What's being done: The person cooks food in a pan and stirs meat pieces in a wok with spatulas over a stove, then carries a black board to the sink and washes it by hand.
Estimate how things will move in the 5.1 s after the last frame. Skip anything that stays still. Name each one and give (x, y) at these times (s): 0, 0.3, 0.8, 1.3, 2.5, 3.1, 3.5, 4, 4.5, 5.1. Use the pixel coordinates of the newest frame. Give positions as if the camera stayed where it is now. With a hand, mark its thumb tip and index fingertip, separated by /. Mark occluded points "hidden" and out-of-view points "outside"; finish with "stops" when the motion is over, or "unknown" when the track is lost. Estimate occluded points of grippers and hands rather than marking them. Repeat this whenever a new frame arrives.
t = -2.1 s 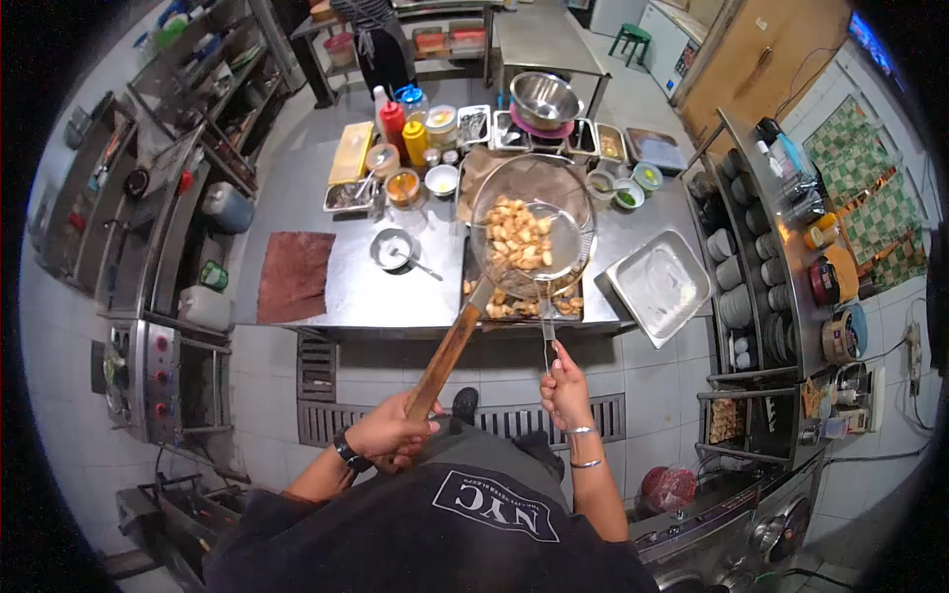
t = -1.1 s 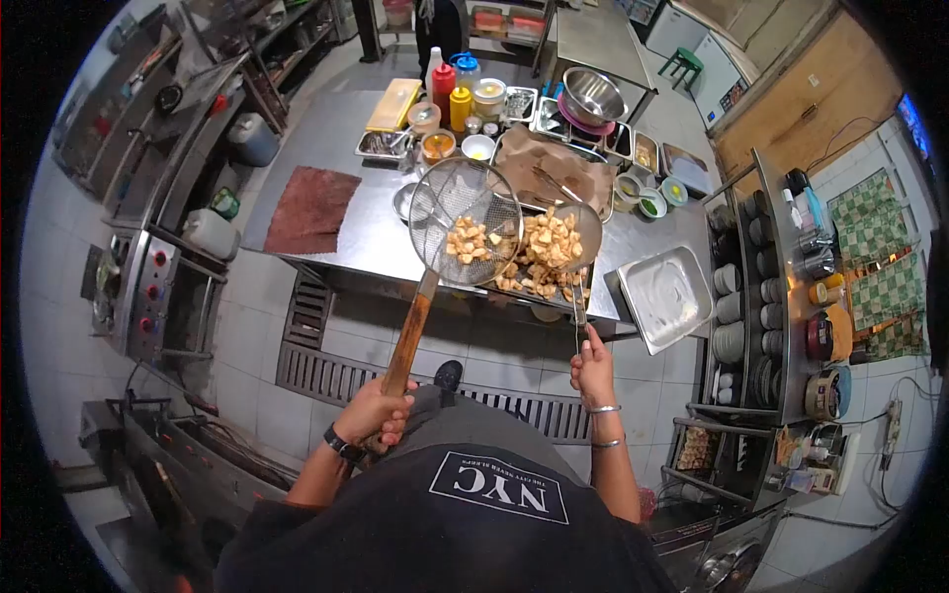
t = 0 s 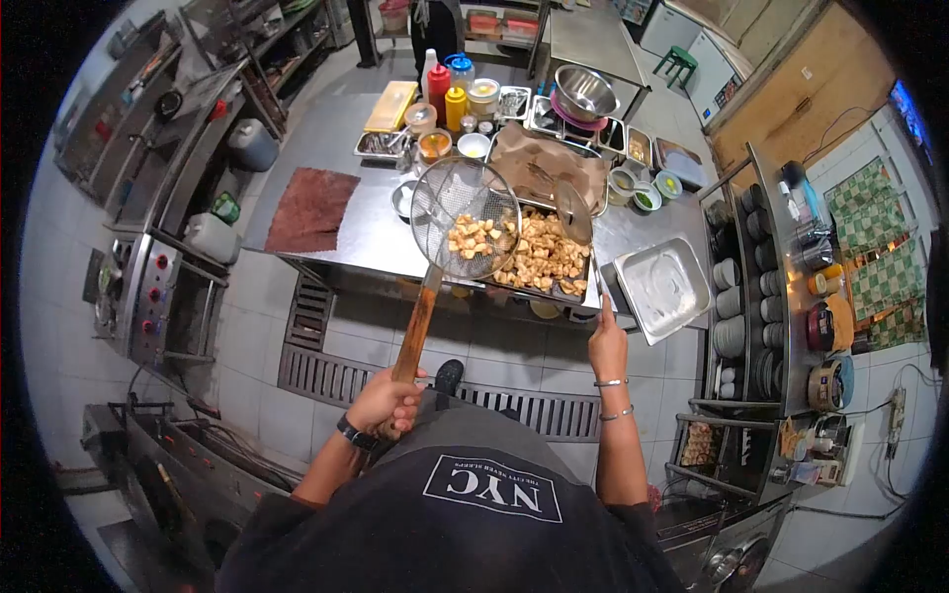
large wire skimmer with wooden handle: (466, 218) (473, 216) (512, 193) (528, 198) (467, 207) (475, 193) (512, 184) (532, 189) (518, 181) (472, 154)
fine mesh sieve with metal handle: (572, 212) (555, 207) (527, 220) (518, 221) (527, 219) (548, 197) (535, 214) (529, 214) (534, 204) (551, 203)
left hand: (419, 389)/(423, 376) (420, 397)/(423, 386) (447, 386)/(451, 370) (436, 384)/(443, 366) (432, 389)/(433, 368) (435, 381)/(434, 361) (452, 383)/(454, 360) (464, 379)/(466, 358) (447, 363)/(451, 341) (396, 328)/(404, 312)
right hand: (601, 317)/(606, 294) (596, 326)/(600, 300) (554, 329)/(554, 308) (545, 329)/(536, 317) (566, 322)/(573, 296) (581, 317)/(588, 292) (559, 320)/(563, 300) (542, 324)/(543, 310) (557, 324)/(553, 308) (572, 329)/(584, 303)

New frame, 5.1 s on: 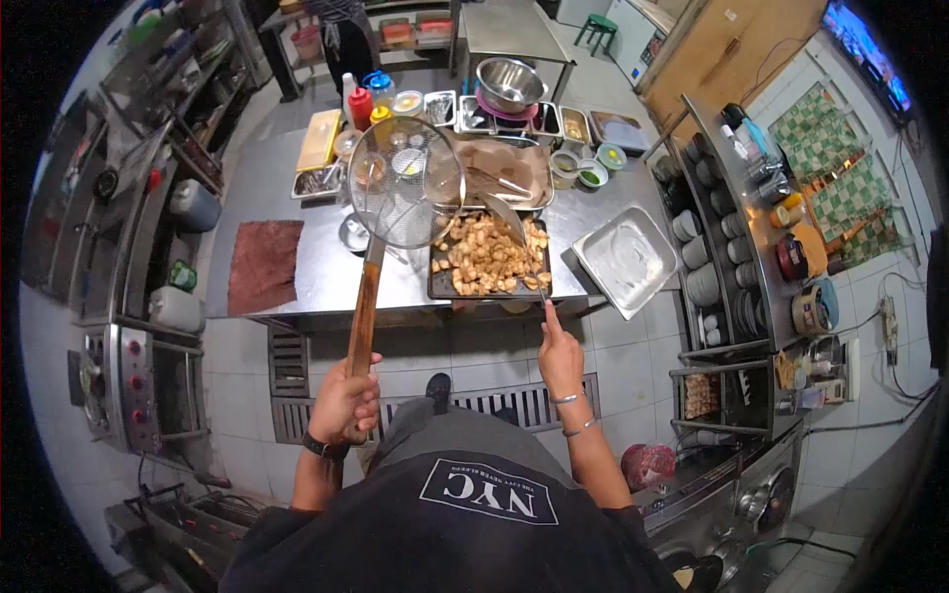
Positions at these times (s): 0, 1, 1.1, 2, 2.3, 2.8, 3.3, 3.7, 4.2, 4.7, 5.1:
large wire skimmer with wooden handle: (405, 182) (655, 272) (691, 319) (765, 496) (770, 503) (775, 504) (769, 509) stops
fine mesh sieve with metal handle: (497, 209) (692, 272) (715, 319) (755, 564) (740, 578) (751, 563) (756, 556) (758, 565) outside outside outside
left hand: (373, 377)/(376, 359) (500, 384)/(515, 373) (537, 403)/(551, 394) (744, 471)/(738, 478) (769, 470)/(764, 476) (777, 466)/(773, 471) (780, 455)/(764, 465) (770, 453)/(755, 460) (768, 458)/(752, 464) (761, 419)/(741, 420) (704, 422)/(684, 409)
right hand: (546, 329)/(551, 302) (627, 404)/(622, 389) (646, 427)/(640, 413) (702, 571)/(702, 566) (713, 561)/(706, 562) (733, 544)/(726, 546) (739, 537)/(734, 540) (744, 541)/(739, 543) (723, 592)/(714, 592) outside outside

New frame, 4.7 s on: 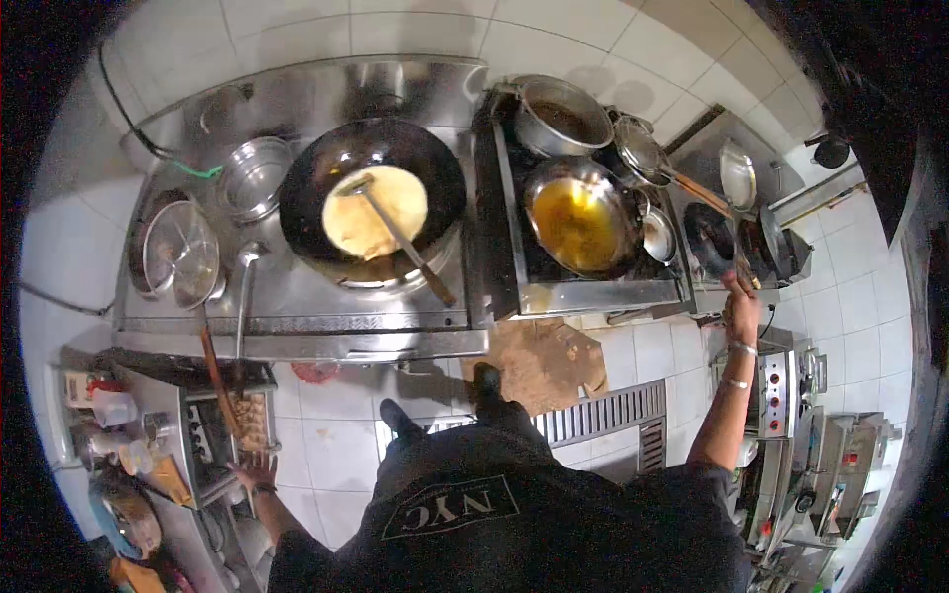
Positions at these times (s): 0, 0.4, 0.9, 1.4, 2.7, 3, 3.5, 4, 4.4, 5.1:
fine mesh sieve with metal handle: (737, 175) (686, 158) (657, 149) hidden hidden hidden hidden hidden (671, 172) (671, 172)
plastic bag of yellow margarine: hidden hidden hidden hidden hidden (558, 531) (563, 499) (657, 442) (708, 272) (676, 232)
left hand: (224, 463)/(246, 454) (344, 501)/(358, 502) (438, 513)/(447, 520) (494, 489)/(489, 485) (558, 507)/(553, 515) (561, 516)/(560, 520) (582, 504)/(582, 499) (688, 462)/(689, 454) (636, 494)/(625, 494) (646, 512)/(640, 514)
right hand: (730, 275)/(727, 273) (697, 216)/(694, 219) (690, 208)/(702, 205) (697, 225)/(713, 213) (636, 446)/(621, 429) (639, 442)/(624, 427) (620, 441)/(610, 423) (656, 433)/(632, 438) (706, 276)/(700, 260) (675, 238)/(675, 222)

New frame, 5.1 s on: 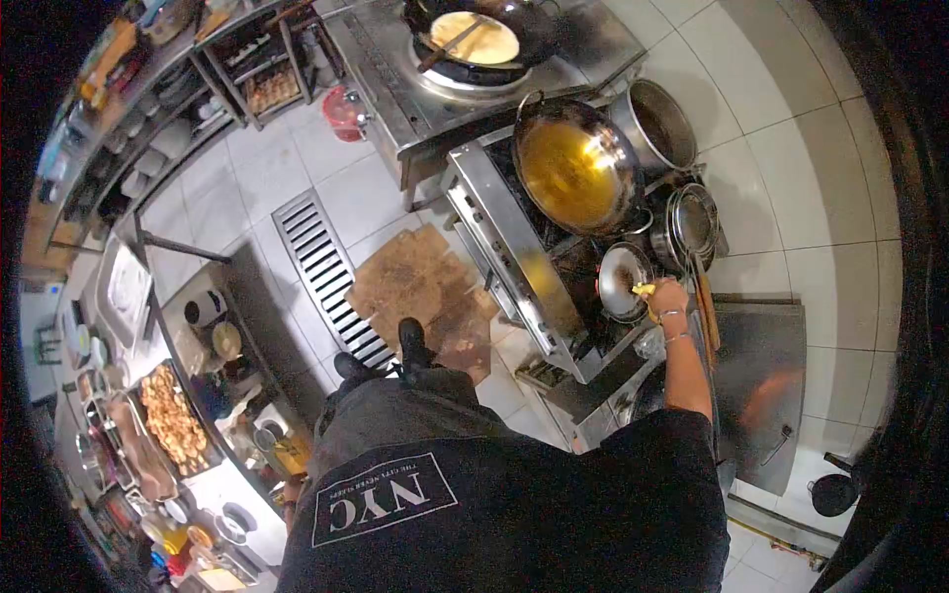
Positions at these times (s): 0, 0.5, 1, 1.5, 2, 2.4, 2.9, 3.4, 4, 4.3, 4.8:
plastic bag of yellow margarine: (648, 294) (652, 297) (667, 305) (486, 297) (288, 382) (288, 430) hidden hidden hidden hidden hidden
left hand: (307, 478)/(303, 472) (294, 451)/(290, 440) (301, 457)/(300, 451) (332, 376)/(336, 358) (300, 388)/(291, 377) (292, 428)/(292, 427) (356, 443)/(352, 436) (312, 444)/(319, 429) (302, 423)/(314, 411) (288, 433)/(298, 422) (290, 420)/(296, 416)
right hand: (640, 296)/(657, 287) (650, 295)/(661, 290) (666, 293)/(681, 294) (486, 281)/(492, 255) (335, 381)/(346, 347) (415, 431)/(428, 400) (429, 427)/(435, 404) (352, 382)/(355, 360) (353, 404)/(344, 396) (333, 406)/(325, 396) (336, 431)/(331, 420)

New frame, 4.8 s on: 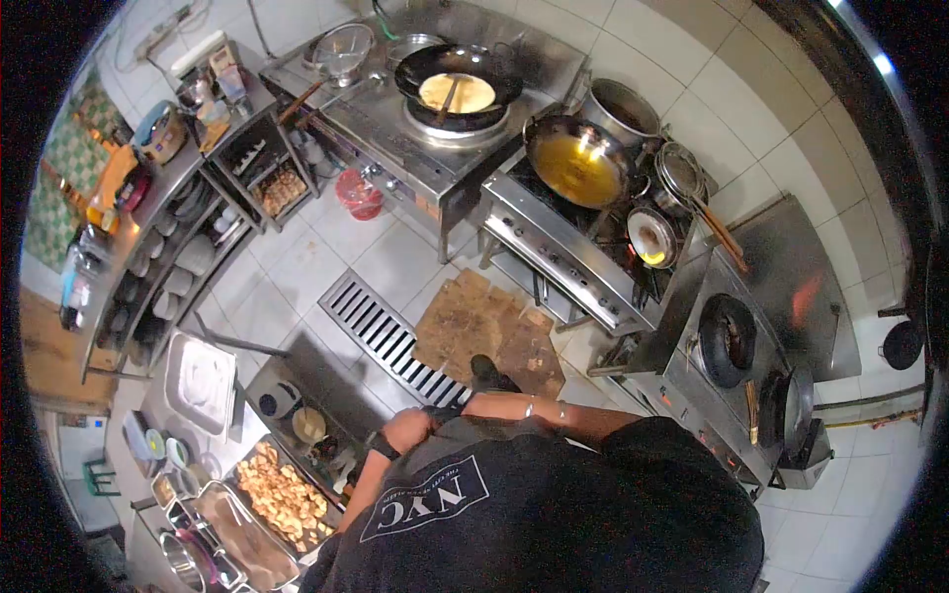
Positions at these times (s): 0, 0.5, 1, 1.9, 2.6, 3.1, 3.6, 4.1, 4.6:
small steel frying pan: (652, 236) (652, 236) (652, 236) (652, 236) (652, 236) (651, 239) (647, 232) (660, 256) (649, 273)
left hand: (428, 431)/(431, 428) (455, 440)/(453, 431) (477, 438)/(466, 433) (448, 456)/(442, 448) (512, 421)/(509, 419) (544, 421)/(533, 417) (541, 422)/(529, 420) (532, 409)/(522, 411) (543, 394)/(527, 398)
right hand: (474, 427)/(465, 421) (510, 437)/(489, 425) (509, 386)/(512, 392) (490, 394)/(485, 391) (642, 289)/(666, 293) (626, 269)/(626, 280) (612, 244)/(615, 257) (656, 310)/(657, 318) (640, 327)/(638, 343)

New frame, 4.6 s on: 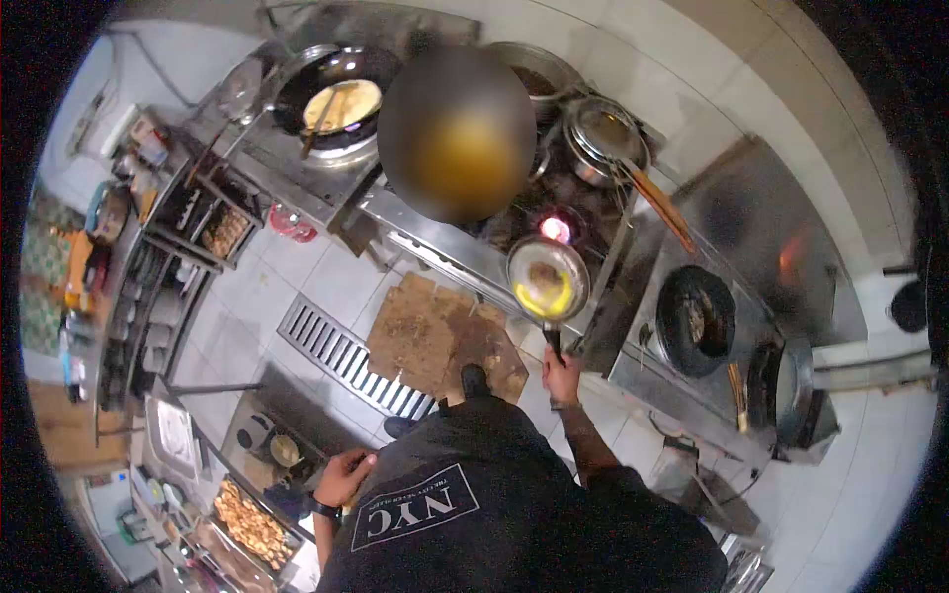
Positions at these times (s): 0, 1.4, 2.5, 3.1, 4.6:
small steel frying pan: (547, 279) (590, 249) (566, 240) (571, 238) (612, 136)
left hand: (375, 459)/(373, 457) (383, 461)/(379, 459) (386, 460)/(384, 461) (392, 462)/(390, 464) (409, 465)/(401, 468)
right hand: (546, 345)/(545, 363) (572, 302)/(574, 317) (566, 295)/(566, 312) (571, 316)/(571, 333) (652, 166)/(663, 179)

